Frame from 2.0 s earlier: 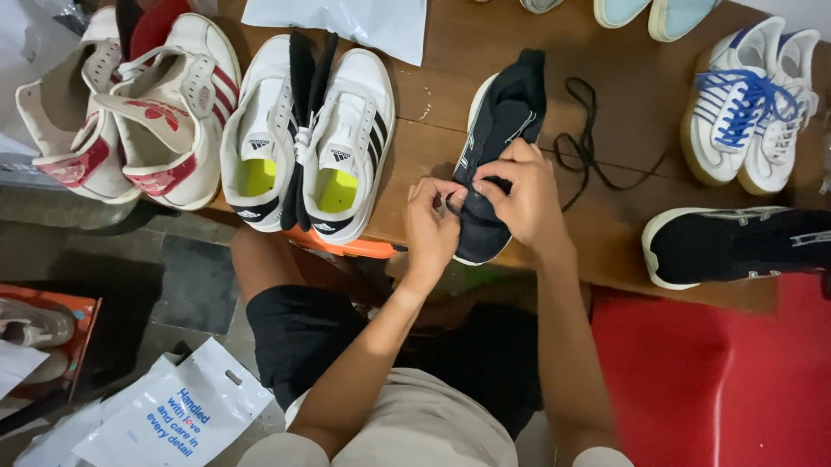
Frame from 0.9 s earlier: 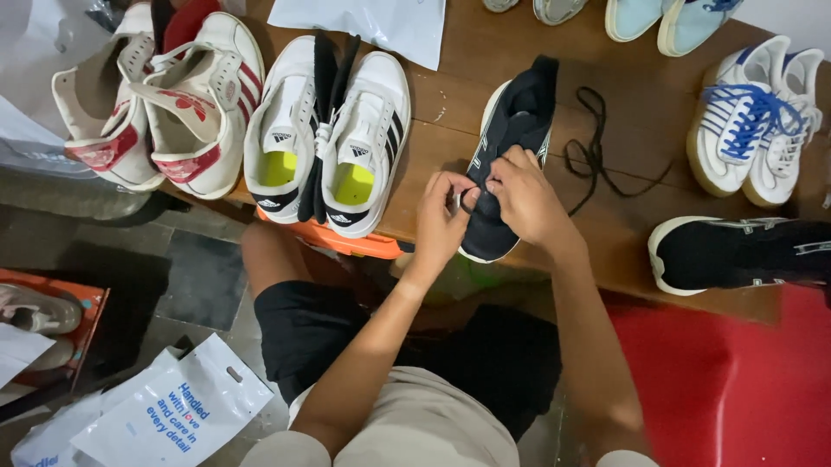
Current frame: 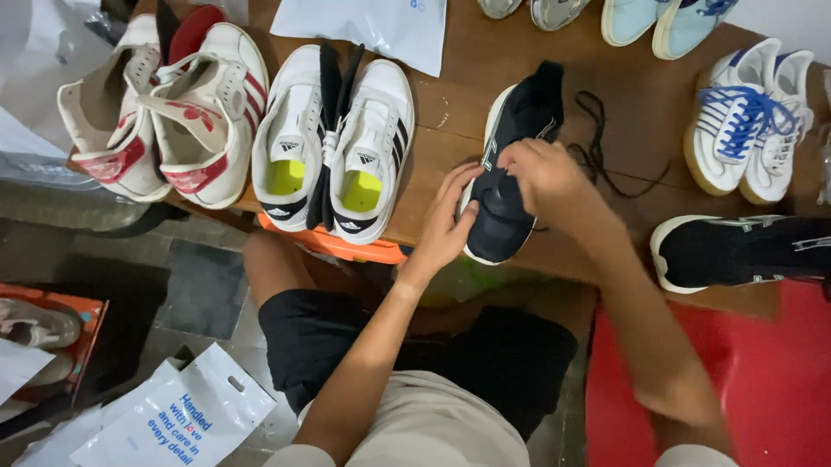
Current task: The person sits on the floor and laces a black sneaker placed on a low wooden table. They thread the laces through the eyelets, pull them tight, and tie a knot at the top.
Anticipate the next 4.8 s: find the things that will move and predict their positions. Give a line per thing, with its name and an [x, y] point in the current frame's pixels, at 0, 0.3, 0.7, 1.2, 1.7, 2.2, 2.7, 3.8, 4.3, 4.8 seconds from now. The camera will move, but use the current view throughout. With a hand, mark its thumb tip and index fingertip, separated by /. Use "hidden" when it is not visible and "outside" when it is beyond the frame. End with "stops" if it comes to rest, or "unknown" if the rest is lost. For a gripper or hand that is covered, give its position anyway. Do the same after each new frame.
black shoelace: [593, 153] [596, 158] [621, 183] [561, 162] [558, 161] [606, 120] [603, 164] [605, 186] [620, 167] [622, 153]
left hand: [476, 202]/[485, 168] [500, 212]/[490, 156] [501, 213]/[493, 161] [499, 214]/[492, 161] [502, 219]/[496, 164] [501, 215]/[495, 163] [497, 216]/[497, 164] [511, 195]/[505, 193] [522, 199]/[519, 190] [539, 187]/[544, 179]
right hand: [512, 167]/[512, 170] [498, 172]/[500, 161] [543, 104]/[551, 106] [557, 94]/[559, 93] [575, 85]/[573, 78] [559, 146]/[553, 141] [514, 204]/[521, 199] [585, 219]/[586, 209] [548, 207]/[549, 200] [548, 211]/[552, 192]

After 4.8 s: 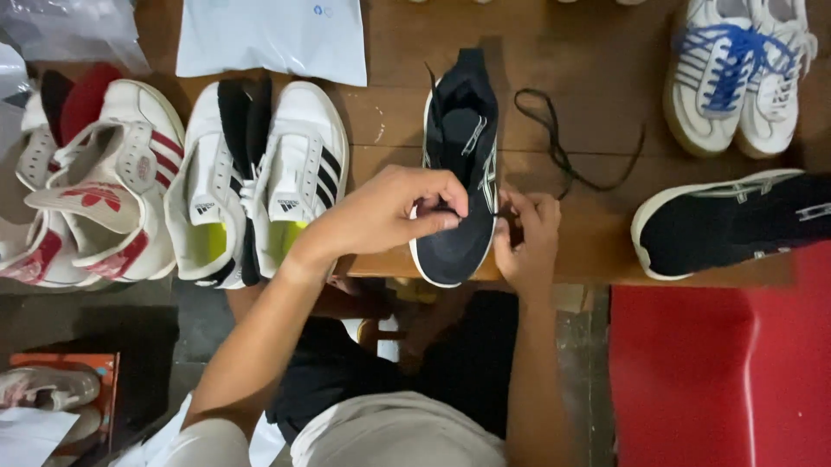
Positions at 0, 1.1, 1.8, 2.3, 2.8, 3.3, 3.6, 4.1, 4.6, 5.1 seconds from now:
black shoelace: [558, 158] [540, 151] [523, 174] [501, 217] [510, 212] [449, 216] [488, 200] [486, 208] [440, 201] [499, 202]
left hand: [460, 223]/[464, 213] [445, 213]/[448, 214] [496, 207]/[497, 221] [387, 224]/[404, 203] [499, 222]/[495, 230] [314, 226]/[326, 245] [445, 204]/[447, 197] [458, 219]/[460, 235] [375, 171]/[375, 132] [493, 206]/[479, 218]
right hand: [502, 221]/[503, 200] [514, 183]/[492, 166] [517, 182]/[510, 172] [555, 202]/[539, 189] [516, 196]/[510, 185] [562, 188]/[549, 181] [528, 185]/[517, 178] [519, 188]/[507, 185] [547, 191]/[532, 179] [521, 186]/[501, 184]

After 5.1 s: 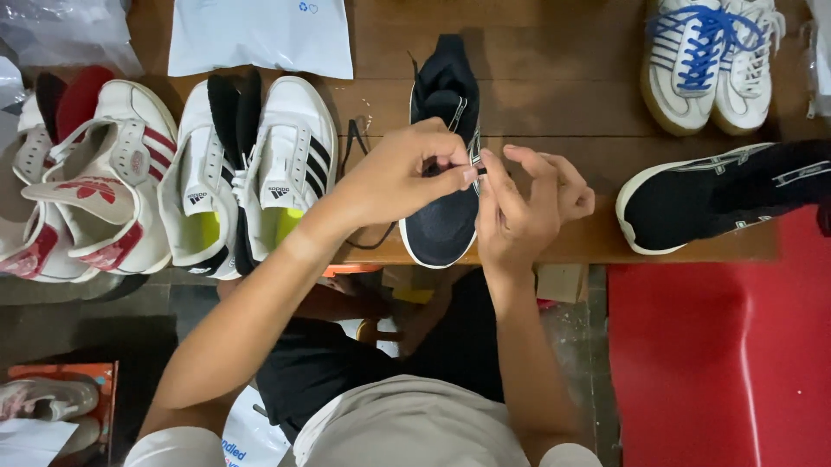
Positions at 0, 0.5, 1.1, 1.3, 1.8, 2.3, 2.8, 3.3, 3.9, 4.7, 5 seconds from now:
black shoelace: [478, 170] [437, 166] [431, 165] [431, 166] [432, 171] [425, 212] [340, 199] [340, 206] [341, 202] [341, 205] [338, 209]
left hand: [472, 173]/[459, 186] [382, 161]/[369, 182] [368, 155]/[355, 181] [371, 156]/[355, 181] [373, 162]/[353, 187] [366, 236]/[358, 243] [440, 210]/[450, 189] [451, 207]/[447, 180] [450, 200]/[448, 186] [454, 199]/[455, 189] [449, 199]/[450, 194]
right hand: [500, 156]/[480, 154] [522, 171]/[508, 164] [527, 173]/[518, 164] [524, 172]/[520, 163] [525, 175]/[519, 165] [537, 181]/[533, 178] [472, 198]/[482, 192] [475, 196]/[476, 195] [477, 196]/[479, 199] [471, 193]/[471, 197] [469, 195]/[471, 199]

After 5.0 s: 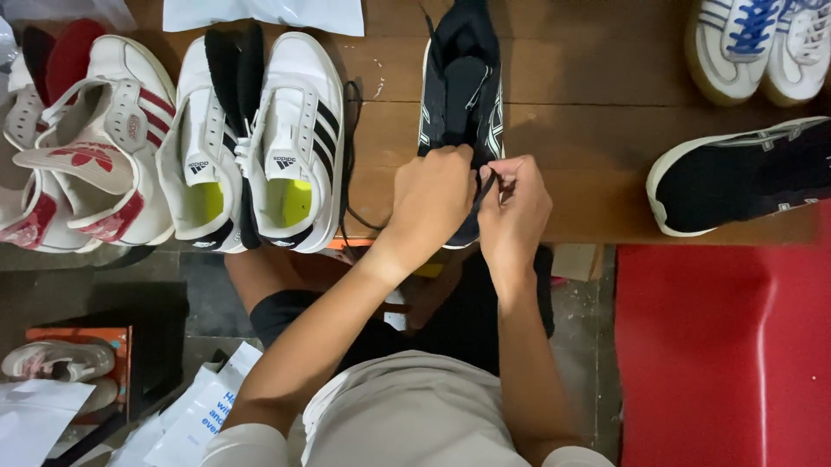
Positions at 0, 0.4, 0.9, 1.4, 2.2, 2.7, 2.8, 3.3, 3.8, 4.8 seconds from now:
black sneaker with white sole: [461, 127] [462, 125] [462, 124] [462, 126] [464, 125] [472, 131] [473, 130] stops
left hand: [468, 173]/[468, 168] [473, 167]/[476, 164] [473, 167]/[475, 162] [468, 167]/[478, 162] [471, 171]/[477, 160] [479, 184]/[486, 177] [474, 180]/[484, 174] [478, 185]/[484, 177] [478, 183]/[482, 170] [473, 181]/[474, 173]
right hand: [490, 169]/[492, 174] [501, 172]/[500, 177] [495, 182]/[492, 177] [492, 180]/[483, 172] [489, 176]/[484, 184] [487, 189]/[501, 190] [487, 191]/[492, 174] [486, 192]/[481, 159] [487, 189]/[490, 167] [478, 180]/[483, 166]

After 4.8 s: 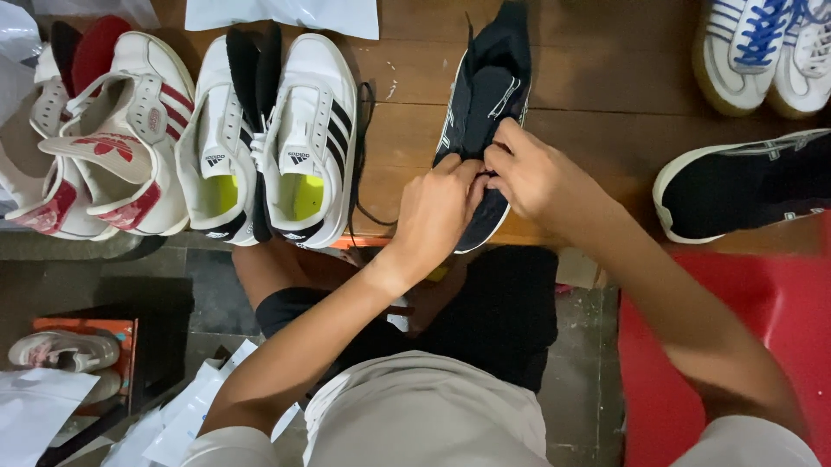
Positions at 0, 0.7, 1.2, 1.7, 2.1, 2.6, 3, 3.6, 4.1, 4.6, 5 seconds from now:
black shoelace: [360, 179] [366, 131] [366, 133] [364, 137] [361, 160] [356, 170] [370, 162] [375, 159] [382, 165] [379, 148] [413, 210]
left hand: [480, 182]/[481, 174] [486, 149]/[478, 166] [477, 159]/[471, 169] [479, 154]/[479, 165] [467, 167]/[467, 117] [479, 198]/[457, 127] [479, 199]/[455, 128] [483, 191]/[473, 128] [493, 175]/[494, 141] [470, 49]/[475, 45] [477, 27]/[473, 25]
right hand: [485, 182]/[490, 168] [488, 174]/[513, 188] [489, 179]/[499, 178] [493, 178]/[500, 172] [478, 170]/[487, 167] [483, 145]/[487, 157] [555, 6]/[562, 24] [587, 23]/[571, 20] outside/[557, 19] [584, 60]/[590, 46] [548, 48]/[551, 63]

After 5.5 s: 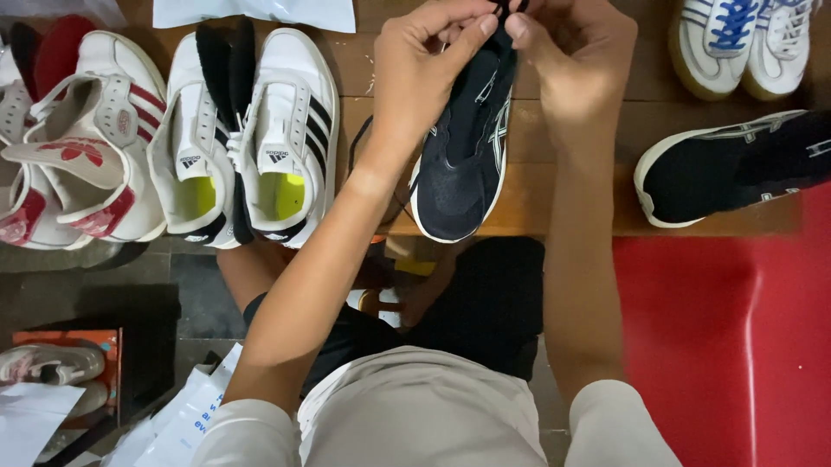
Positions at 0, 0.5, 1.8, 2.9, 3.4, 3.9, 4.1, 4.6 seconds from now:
black sneaker with white sole: [467, 127] [467, 127] [487, 122] [518, 139] [515, 133] [480, 160] stops
black shoelace: [395, 201] [387, 213] [353, 140] [451, 100] [418, 92] [400, 103] [399, 100] [393, 98]
left hand: [491, 21]/[496, 6] [513, 0]/[446, 51] [469, 183]/[459, 109] [385, 70]/[412, 40] [456, 168]/[429, 139] [381, 157]/[394, 139] [393, 158]/[371, 127] [386, 161]/[388, 143]
right hand: [513, 14]/[513, 14] [515, 28]/[515, 27] [541, 13]/[541, 22] [595, 63]/[599, 60] [617, 35]/[620, 43] [593, 64]/[598, 54] [546, 30]/[541, 24] [477, 118]/[459, 98]

